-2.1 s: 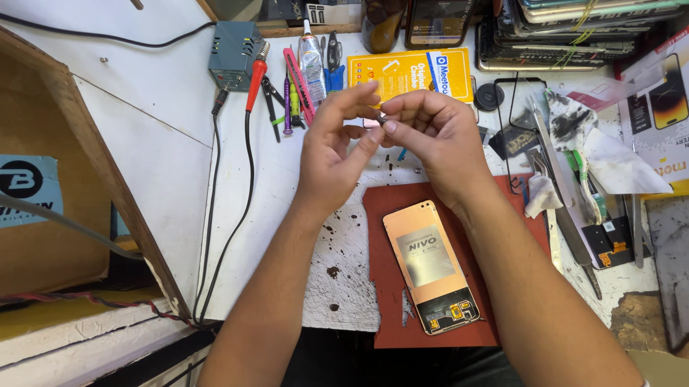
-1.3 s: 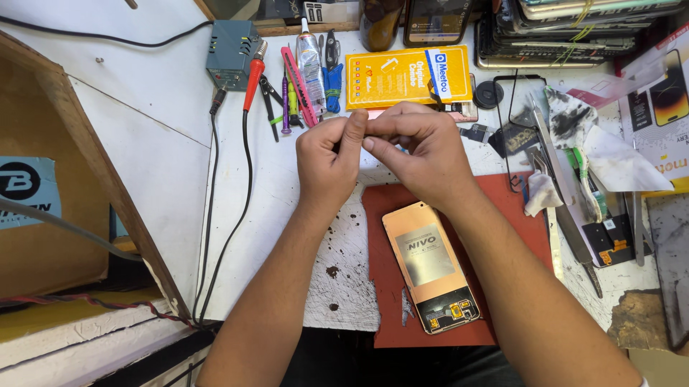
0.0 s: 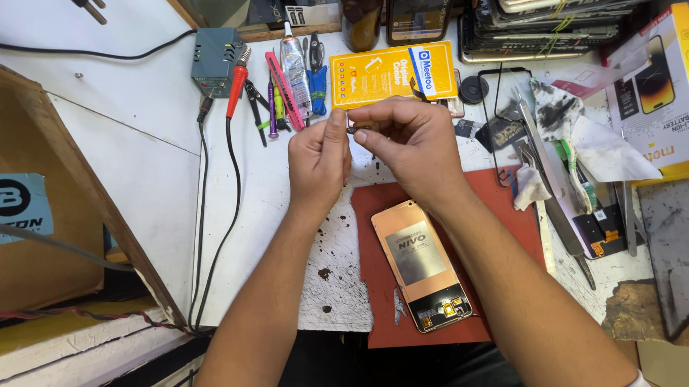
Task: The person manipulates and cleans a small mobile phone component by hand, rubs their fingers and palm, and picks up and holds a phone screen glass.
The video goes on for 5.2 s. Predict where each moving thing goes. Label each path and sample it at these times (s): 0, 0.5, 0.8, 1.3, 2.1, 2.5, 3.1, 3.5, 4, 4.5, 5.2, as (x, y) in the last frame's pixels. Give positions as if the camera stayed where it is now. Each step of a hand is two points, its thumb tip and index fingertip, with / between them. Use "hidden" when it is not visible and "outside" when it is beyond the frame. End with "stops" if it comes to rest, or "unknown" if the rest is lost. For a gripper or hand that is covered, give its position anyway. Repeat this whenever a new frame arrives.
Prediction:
left hand: (339, 114)/(346, 151) (328, 112)/(345, 156) (306, 109)/(364, 126) (354, 123)/(348, 123) (334, 112)/(348, 165) (370, 133)/(365, 114) (340, 113)/(341, 137) (336, 114)/(343, 167) (370, 123)/(367, 112) (342, 112)/(338, 143) (344, 111)/(345, 132)
right hand: (359, 136)/(353, 117) (354, 150)/(348, 129) (369, 120)/(367, 117) (364, 131)/(356, 123) (356, 148)/(348, 125) (374, 119)/(366, 125) (356, 142)/(351, 124) (354, 145)/(351, 130) (378, 120)/(368, 124) (355, 150)/(352, 125) (363, 127)/(357, 139)

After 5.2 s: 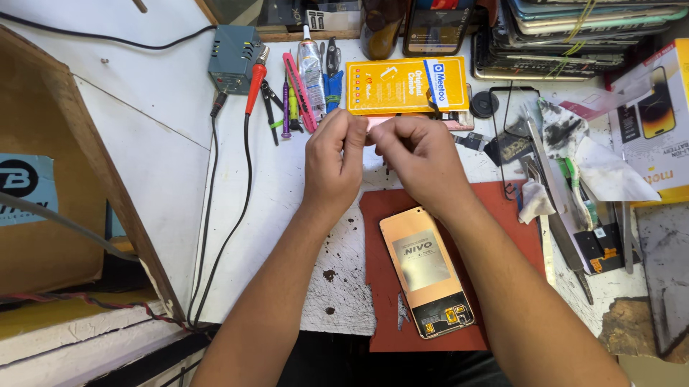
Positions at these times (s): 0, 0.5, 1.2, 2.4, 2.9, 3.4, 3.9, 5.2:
left hand: (360, 117)/(358, 137) (362, 119)/(367, 151) (376, 130)/(378, 115) (404, 139)/(395, 114) (377, 118)/(390, 134) (385, 122)/(386, 123) (363, 124)/(382, 148) (366, 129)/(361, 134)
right hand: (375, 133)/(369, 144) (374, 138)/(371, 135) (434, 94)/(393, 97) unknown

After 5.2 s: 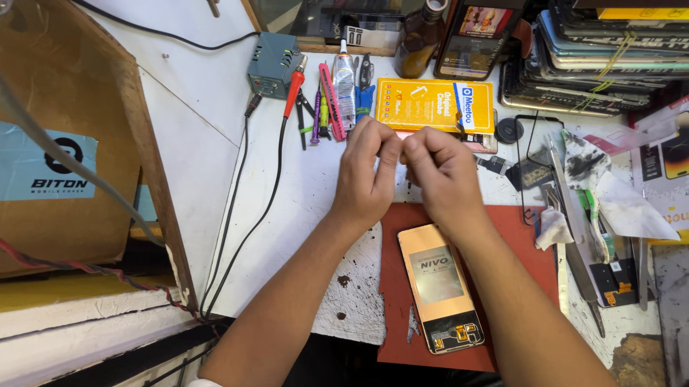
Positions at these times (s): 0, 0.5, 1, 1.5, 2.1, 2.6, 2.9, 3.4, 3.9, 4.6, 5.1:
small dark ball of adhesive residue: hidden hidden (392, 152) (401, 146) (408, 141) (416, 140) (420, 139) (427, 138) hidden hidden hidden
left hand: (401, 140)/(395, 145) (397, 134)/(397, 139) (389, 130)/(386, 154) (385, 128)/(397, 151) (406, 142)/(400, 146) (395, 141)/(397, 162) (392, 138)/(414, 160) (406, 150)/(406, 147) (387, 134)/(395, 171) (407, 146)/(411, 139) (388, 127)/(392, 128)
right hand: (409, 142)/(406, 160) (408, 149)/(406, 147) (397, 158)/(395, 162) (406, 151)/(403, 139) (415, 143)/(415, 151) (406, 149)/(414, 136) (423, 137)/(417, 140) (414, 140)/(415, 178) (400, 158)/(401, 147) (464, 116)/(406, 150) (483, 112)/(389, 144)

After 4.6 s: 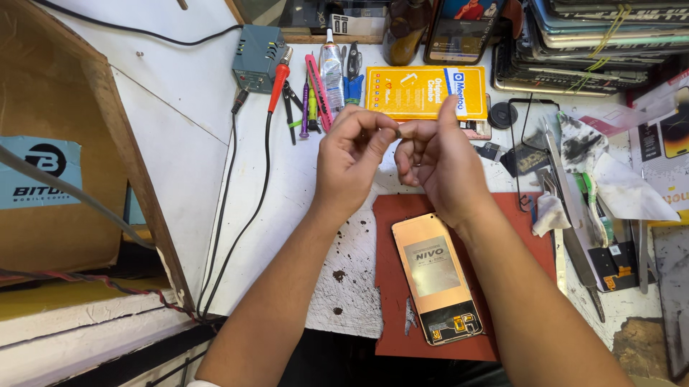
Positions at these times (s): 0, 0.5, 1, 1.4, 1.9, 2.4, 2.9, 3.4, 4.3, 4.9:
left hand: (393, 134)/(396, 127) (372, 116)/(377, 117) (370, 119)/(378, 130) (359, 115)/(398, 133) (358, 115)/(409, 114) (407, 149)/(407, 126) (367, 125)/(383, 150) (405, 142)/(398, 134) (384, 121)/(397, 135) (386, 128)/(395, 121)
right hand: (450, 100)/(393, 138) (469, 94)/(375, 134) (380, 151)/(388, 125) (397, 135)/(394, 118) (456, 101)/(438, 110) (420, 116)/(410, 163) (378, 154)/(376, 132) (409, 121)/(408, 149) (397, 135)/(400, 118) (398, 129)/(392, 112)

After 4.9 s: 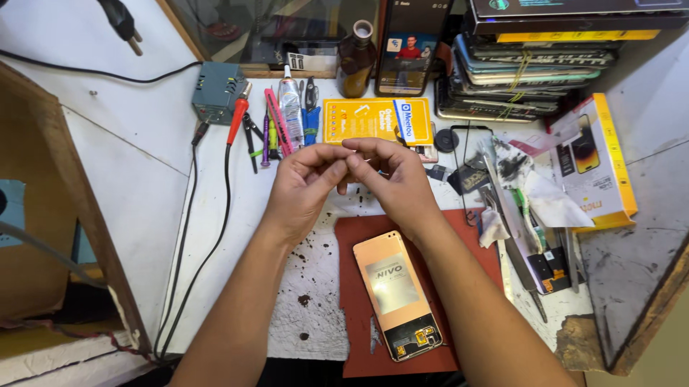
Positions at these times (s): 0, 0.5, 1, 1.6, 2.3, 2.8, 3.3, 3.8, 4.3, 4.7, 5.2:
left hand: (341, 162)/(349, 155) (322, 143)/(339, 166) (349, 163)/(348, 154) (338, 153)/(339, 136) (338, 155)/(341, 137) (339, 155)/(310, 109) (381, 186)/(321, 126) (380, 184)/(319, 123) (374, 185)/(339, 134) (377, 181)/(357, 138) (368, 178)/(360, 158)
right hand: (351, 162)/(345, 147) (347, 163)/(339, 145) (364, 149)/(367, 160) (352, 170)/(344, 151) (352, 161)/(328, 154) (414, 120)/(364, 117) (438, 132)/(334, 113) (424, 148)/(335, 117) (444, 144)/(340, 114) (439, 148)/(330, 122) (452, 143)/(331, 117)

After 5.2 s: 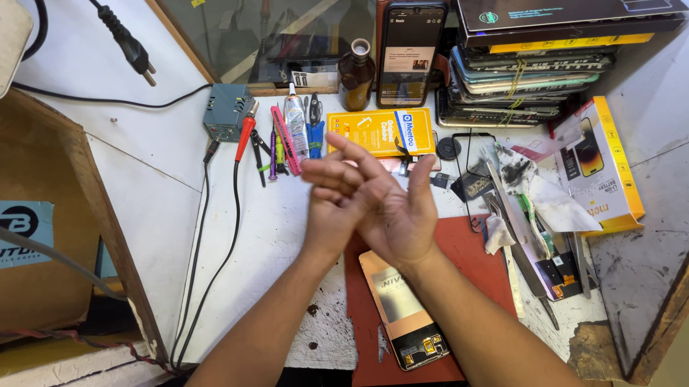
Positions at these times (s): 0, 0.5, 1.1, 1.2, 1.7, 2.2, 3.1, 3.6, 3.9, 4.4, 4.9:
small dark ball of adhesive residue: hidden (366, 202) (365, 190) (365, 190) (364, 186) (371, 181) hidden hidden hidden hidden hidden
left hand: (372, 190)/(364, 171) (371, 186)/(329, 144) (367, 178)/(319, 135) (375, 183)/(320, 137) (359, 169)/(307, 132) (370, 188)/(370, 172) (345, 169)/(345, 178) (399, 237)/(380, 226) (403, 256)/(394, 241) (388, 210)/(382, 207) (377, 211)/(376, 204)
right hand: (447, 155)/(332, 134) (435, 157)/(326, 147) (424, 143)/(343, 134) (412, 144)/(336, 141) (436, 138)/(349, 142) (455, 138)/(357, 125) (360, 171)/(350, 151) (451, 106)/(437, 128) outside outside outside

